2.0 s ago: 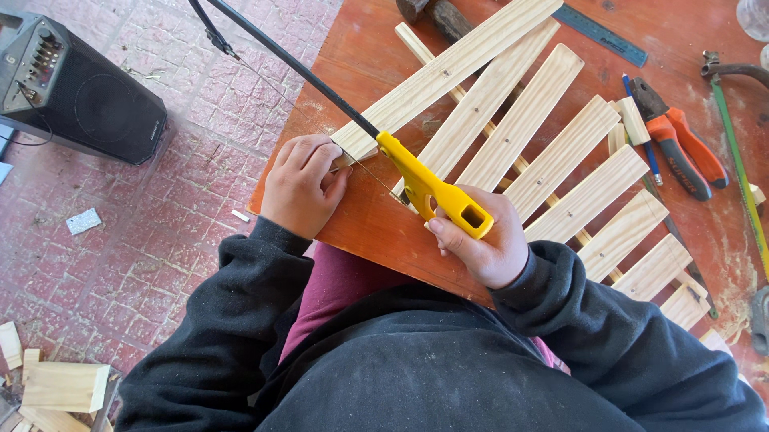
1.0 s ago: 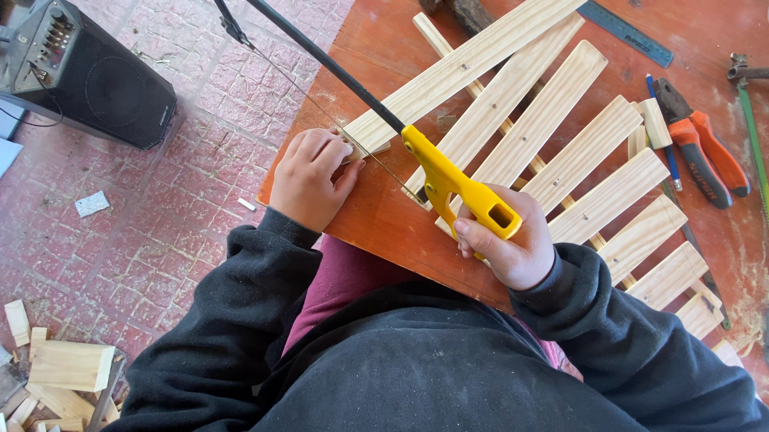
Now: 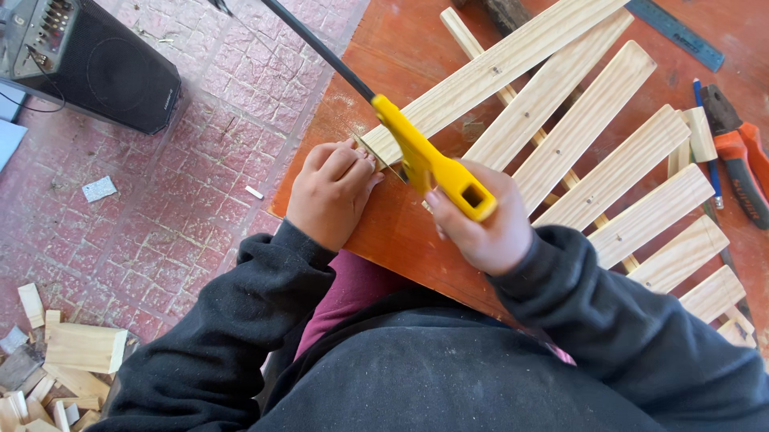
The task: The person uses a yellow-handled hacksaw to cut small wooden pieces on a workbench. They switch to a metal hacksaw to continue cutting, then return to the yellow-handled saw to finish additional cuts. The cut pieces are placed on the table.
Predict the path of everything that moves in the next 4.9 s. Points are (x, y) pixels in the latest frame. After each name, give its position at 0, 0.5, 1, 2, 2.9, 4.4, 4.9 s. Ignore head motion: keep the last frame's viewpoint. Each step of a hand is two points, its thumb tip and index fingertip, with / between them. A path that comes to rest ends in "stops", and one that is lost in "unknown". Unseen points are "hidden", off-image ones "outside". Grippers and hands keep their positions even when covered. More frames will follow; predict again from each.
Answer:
yellow-handled hacksaw: (363, 94) (396, 127) (361, 80) (368, 91) (360, 109) (353, 89) (369, 107)
right hand: (430, 196)/(434, 209) (464, 233)/(469, 246) (415, 180)/(420, 192) (421, 187)/(435, 206) (428, 215)/(433, 219) (423, 194)/(426, 210) (448, 229)/(455, 239)

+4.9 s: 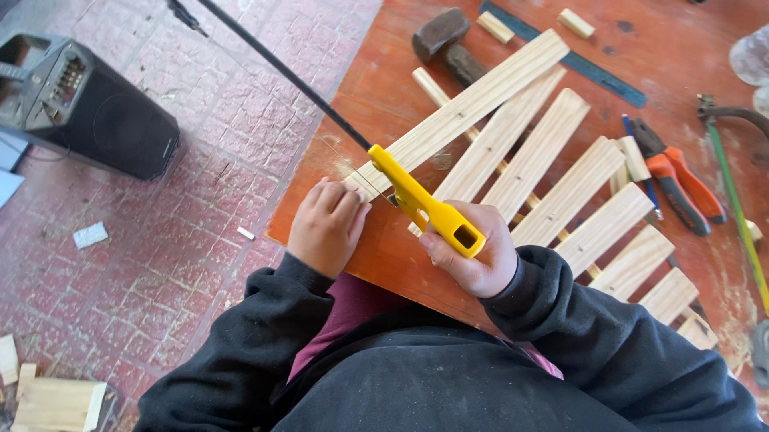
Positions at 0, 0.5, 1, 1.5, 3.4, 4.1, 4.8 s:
yellow-handled hacksaw: (354, 137) (407, 192) (534, 207) (580, 163) stops
grey metal hacksaw with green blade: (747, 222) (747, 222) (747, 222) (747, 222) (747, 222) (761, 212) outside
wooden slat assembly: (562, 202) (561, 208) (554, 220) stops
left hand: (372, 203)/(359, 201) (364, 205)/(359, 191) (484, 215)/(484, 206) (542, 161)/(552, 157) (695, 392)/(704, 368) outside outside
right hand: (424, 236)/(431, 245) (509, 301)/(514, 290) (619, 329)/(613, 318) (643, 268)/(637, 264) outside outside unknown

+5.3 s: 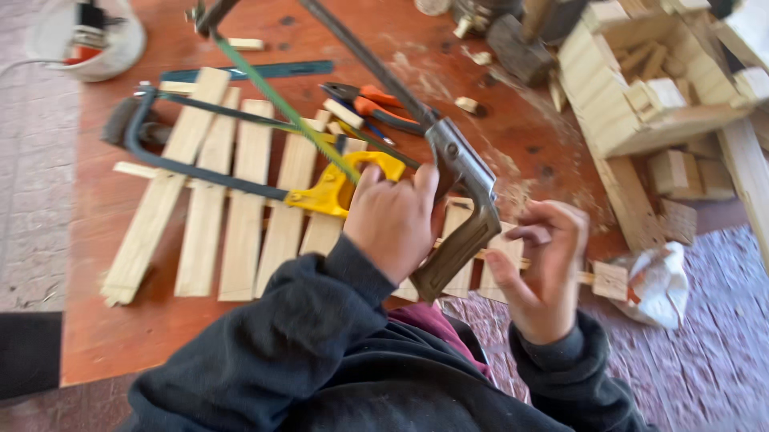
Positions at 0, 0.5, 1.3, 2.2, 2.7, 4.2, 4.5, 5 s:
grey metal hacksaw with green blade: (367, 114) (170, 218) (127, 286) (120, 288) (111, 295) (81, 275) (91, 280) (85, 284)
wooden slat assembly: (300, 214) (300, 214) (336, 183) (344, 182) stops
left hand: (436, 206)/(429, 182) (259, 291)/(244, 285) (132, 296)/(112, 293) (124, 304)/(106, 298) (138, 297)/(102, 292) (144, 291)/(129, 296) (143, 292)/(127, 298) (143, 293)/(123, 297)
right hand: (504, 265)/(521, 234) (268, 323)/(284, 329) (205, 329)/(237, 331) (208, 334)/(235, 335) (200, 332)/(228, 334) (160, 315)/(191, 325) (174, 322)/(204, 329) (166, 332)/(196, 337)

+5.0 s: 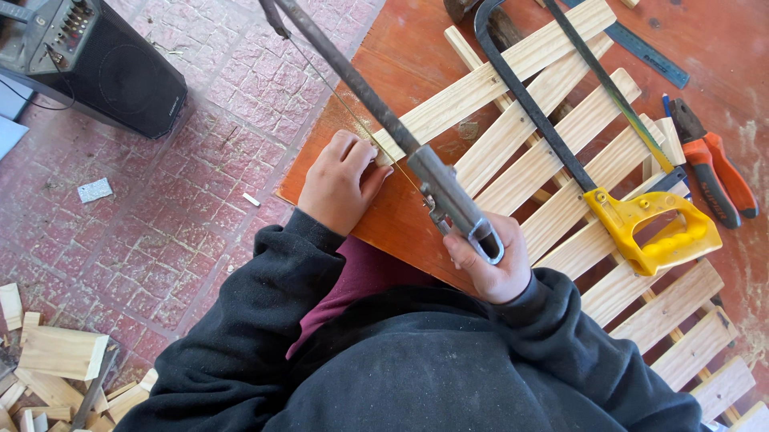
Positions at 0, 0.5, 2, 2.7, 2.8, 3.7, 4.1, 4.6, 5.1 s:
grey metal hacksaw with green blade: (387, 134) (386, 131) (435, 170) (452, 187) (429, 164) (400, 134) (401, 131) (402, 141) (383, 151)
wooden slat assembly: (586, 192) (585, 194) (588, 195) (588, 185) (585, 183) (582, 188) (580, 190) (579, 198) (566, 205)
left hand: (388, 166)/(371, 156) (389, 166)/(367, 160) (389, 163)/(371, 158) (387, 161)/(374, 160) (387, 162)/(375, 159) (383, 156)/(369, 143) (388, 154)/(370, 137) (383, 160)/(367, 143) (366, 172)/(350, 158)
right hand: (442, 239)/(454, 261) (442, 227)/(452, 247) (521, 288)/(531, 306) (546, 291)/(553, 312) (519, 261)/(518, 280) (449, 245)/(453, 248) (439, 241)/(447, 242) (449, 243)/(450, 257) (431, 266)/(434, 287)

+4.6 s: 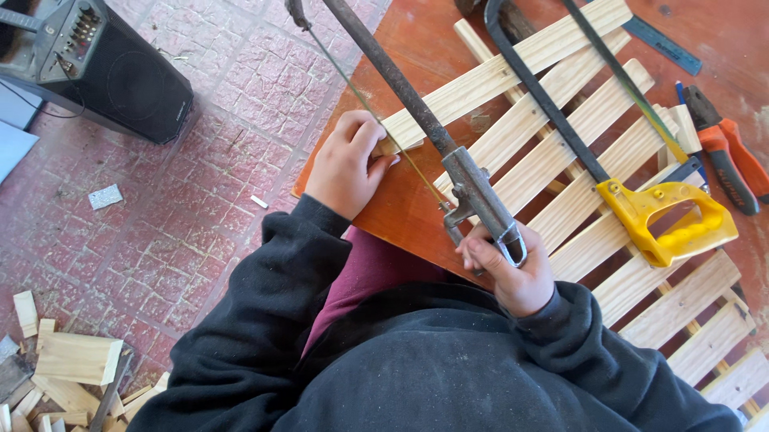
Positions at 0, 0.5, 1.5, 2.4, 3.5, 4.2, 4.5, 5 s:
grey metal hacksaw with green blade: (415, 134) (396, 145) (383, 147) (444, 139) (469, 136) (401, 160) (394, 161) (394, 163)
wooden slat assembly: (595, 186) (581, 194) stops
left hand: (395, 155)/(378, 138) (378, 168)/(362, 154) (376, 165)/(356, 150) (376, 172)/(366, 136) (358, 188)/(351, 150) (381, 178)/(369, 162) (377, 173)/(367, 164) (378, 172)/(367, 164)
right hand: (465, 235)/(466, 250) (448, 259)/(451, 280) (447, 258)/(448, 272) (492, 258)/(494, 277) (520, 256)/(519, 277) (475, 271)/(481, 287) (475, 273)/(483, 291) (472, 267)/(478, 256)

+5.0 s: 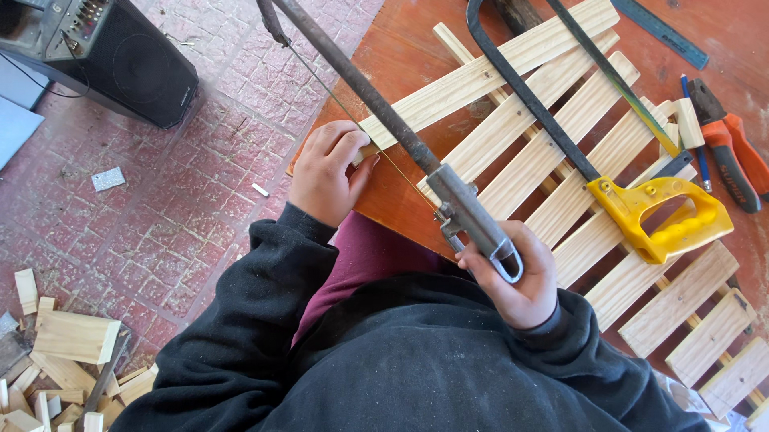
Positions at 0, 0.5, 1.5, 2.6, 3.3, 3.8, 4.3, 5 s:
grey metal hacksaw with green blade: (390, 142) (392, 136) (401, 147) (375, 112) (383, 115) (371, 106) (380, 116) (401, 124)
right hand: (465, 250)/(471, 239) (477, 246)/(476, 246) (470, 241)/(472, 240) (443, 213)/(446, 210) (443, 214)/(443, 217) (441, 208)/(443, 208) (441, 206)/(445, 205) (456, 214)/(456, 218)

